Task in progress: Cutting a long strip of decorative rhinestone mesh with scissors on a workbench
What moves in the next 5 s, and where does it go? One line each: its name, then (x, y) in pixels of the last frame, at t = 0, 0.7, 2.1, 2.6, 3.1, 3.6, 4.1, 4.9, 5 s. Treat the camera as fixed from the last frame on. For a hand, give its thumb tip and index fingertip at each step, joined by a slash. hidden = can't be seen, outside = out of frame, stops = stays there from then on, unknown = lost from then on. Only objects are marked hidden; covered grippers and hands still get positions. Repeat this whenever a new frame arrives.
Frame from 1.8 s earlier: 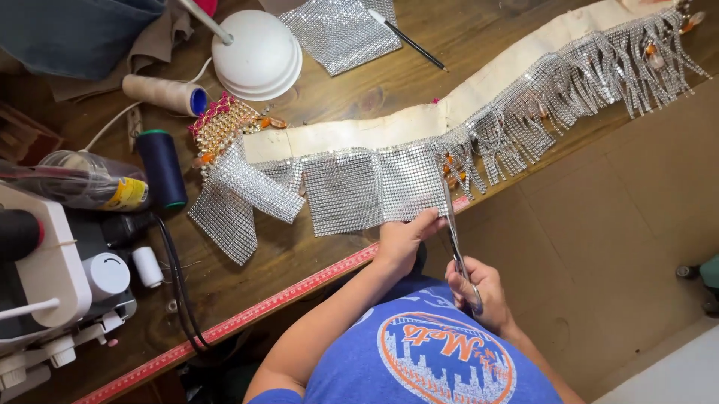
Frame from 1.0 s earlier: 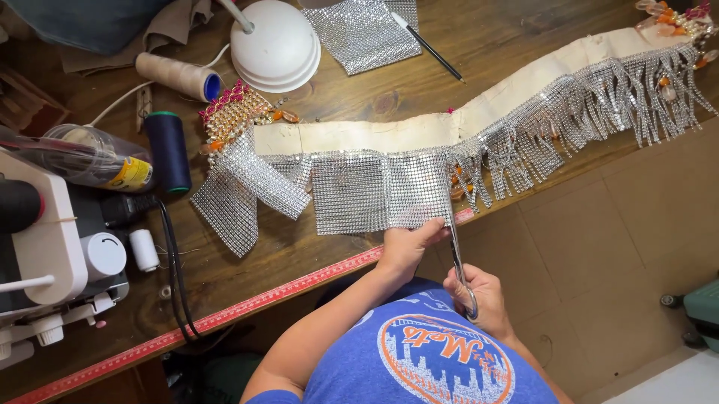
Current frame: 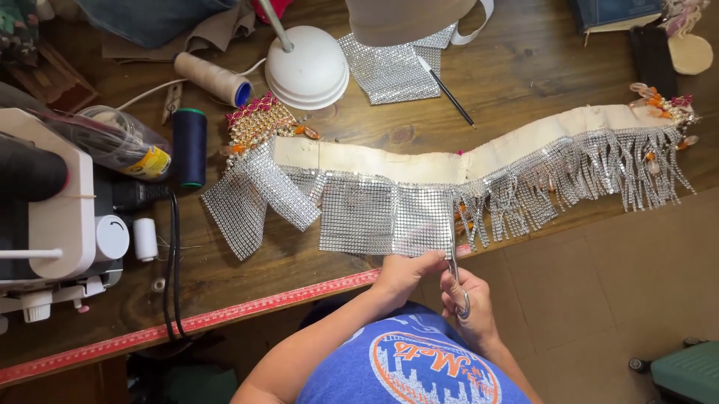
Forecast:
metal scissors: (455, 260) (454, 260) (449, 294) (451, 285) (452, 269) (451, 265) (452, 265) (453, 303) (450, 304)
right hand: (445, 275)/(444, 288) (444, 275)/(435, 280) (435, 320)/(439, 329) (446, 312)/(439, 316) (440, 287)/(440, 300) (440, 282)/(440, 293) (440, 281)/(440, 293) (458, 338)/(440, 339) (448, 335)/(437, 335)

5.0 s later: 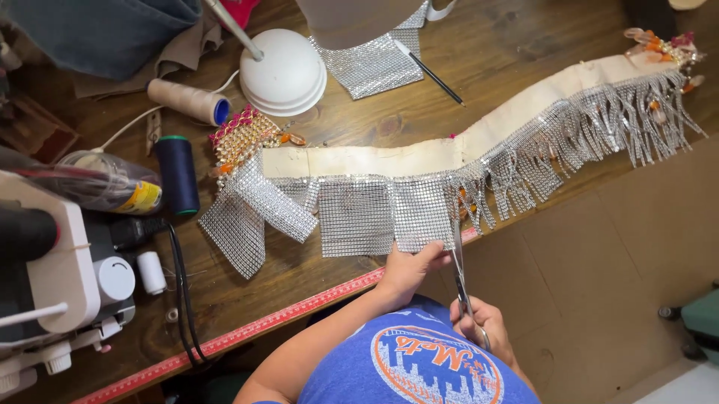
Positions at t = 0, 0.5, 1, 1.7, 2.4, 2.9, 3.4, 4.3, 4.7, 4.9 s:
metal scissors: (463, 290) (458, 285) (458, 280) (453, 260) (453, 246) (453, 252) (454, 284) (454, 285) (449, 263) (449, 262)
right hand: (465, 322)/(454, 322) (456, 313)/(452, 320) (448, 310)/(456, 319) (446, 279)/(446, 290) (445, 263)/(448, 277) (443, 267)/(440, 276) (452, 314)/(447, 315) (442, 311)/(450, 318) (441, 281)/(444, 293) (439, 281)/(444, 293)

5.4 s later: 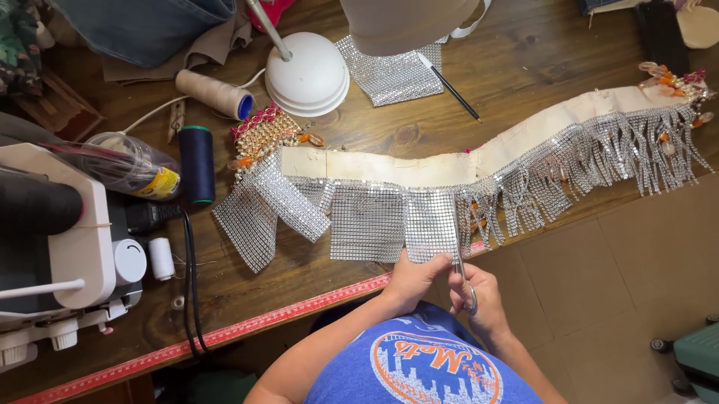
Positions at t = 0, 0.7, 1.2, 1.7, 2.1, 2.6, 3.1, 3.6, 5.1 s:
metal scissors: (462, 260) (465, 273) (459, 306) (461, 302) (462, 296) (460, 275) (460, 275) (460, 255) (457, 303)
right hand: (453, 277)/(449, 286) (465, 290)/(454, 301) (440, 327)/(450, 331) (439, 323)/(456, 335) (458, 324)/(459, 329) (452, 292)/(449, 300) (447, 291)/(449, 302) (446, 265)/(445, 279) (456, 325)/(446, 330)

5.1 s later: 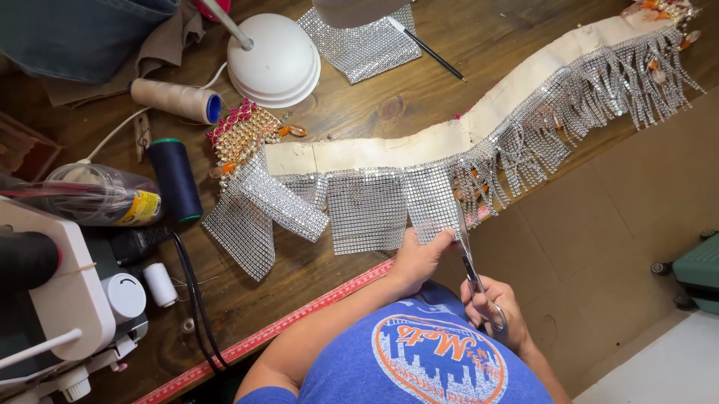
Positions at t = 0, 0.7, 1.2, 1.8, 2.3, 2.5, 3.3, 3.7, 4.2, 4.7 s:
metal scissors: (472, 274) (470, 275) (469, 271) (466, 265) (467, 263) (467, 261) (464, 237) (463, 238) stops
left hand: (451, 229)/(445, 232) (449, 230)/(438, 228) (450, 230)/(450, 227) (449, 232)/(442, 229) (451, 231)/(446, 226) (450, 231)/(443, 227) (451, 241)/(448, 256) (450, 241)/(446, 260) (450, 242)/(445, 246) (458, 239)/(450, 243)
right hand: (475, 297)/(465, 302) (468, 296)/(465, 302) (464, 294)/(459, 295) (469, 285)/(457, 291) (458, 283)/(462, 294) (459, 285)/(464, 293) (461, 246)/(453, 259) (454, 249)/(452, 262) (446, 252)/(452, 264) (445, 253)/(451, 263)

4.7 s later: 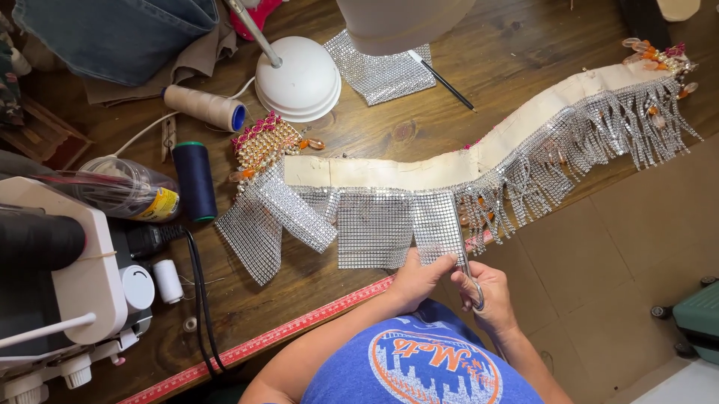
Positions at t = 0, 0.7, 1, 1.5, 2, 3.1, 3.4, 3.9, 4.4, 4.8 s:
metal scissors: (466, 263) (471, 302) (469, 301) (474, 299) (471, 295) (472, 293) (472, 293) (469, 271) (469, 264) (469, 262)
left hand: (464, 258)/(456, 262) (454, 253)/(442, 253) (453, 253)/(447, 254) (459, 255)/(459, 257) (458, 255)/(443, 253) (462, 255)/(468, 248) (460, 254)/(461, 249) (459, 257)/(457, 259) (457, 257)/(457, 258) (461, 261)/(460, 273)
right hand: (450, 272)/(455, 283) (455, 328)/(465, 333) (450, 326)/(465, 332) (469, 323)/(471, 333) (475, 321)/(458, 322) (462, 316)/(467, 327) (458, 318)/(470, 329) (466, 286)/(465, 298) (462, 277)/(459, 287) (471, 277)/(456, 288)

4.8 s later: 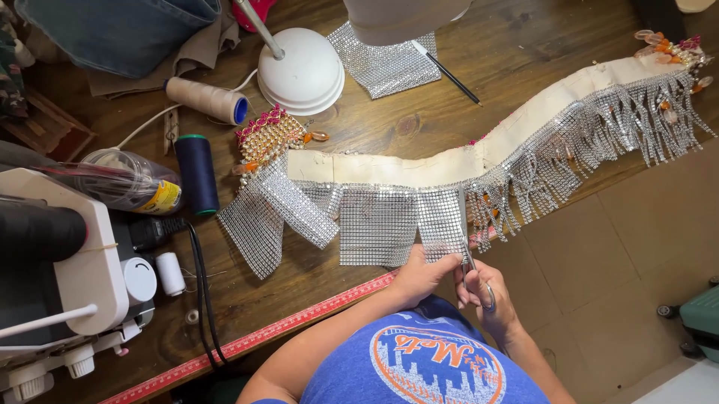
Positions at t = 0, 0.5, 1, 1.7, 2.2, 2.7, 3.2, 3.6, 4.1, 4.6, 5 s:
metal scissors: (471, 258) (470, 256) (469, 256) (476, 287) (465, 296) (465, 298) (465, 294) (464, 272) stops
left hand: (463, 257)/(462, 269) (459, 255)/(458, 254) (459, 254)/(461, 255) (449, 250)/(447, 248) stops
right hand: (473, 273)/(457, 284) (462, 272)/(456, 280) (459, 272)/(457, 280) (491, 320)/(464, 319) (463, 323)/(454, 324) (457, 321)/(459, 330) (457, 320)/(459, 326) (463, 293)/(453, 295) (453, 284)/(443, 284) (446, 285)/(449, 294) (443, 286)/(451, 295)

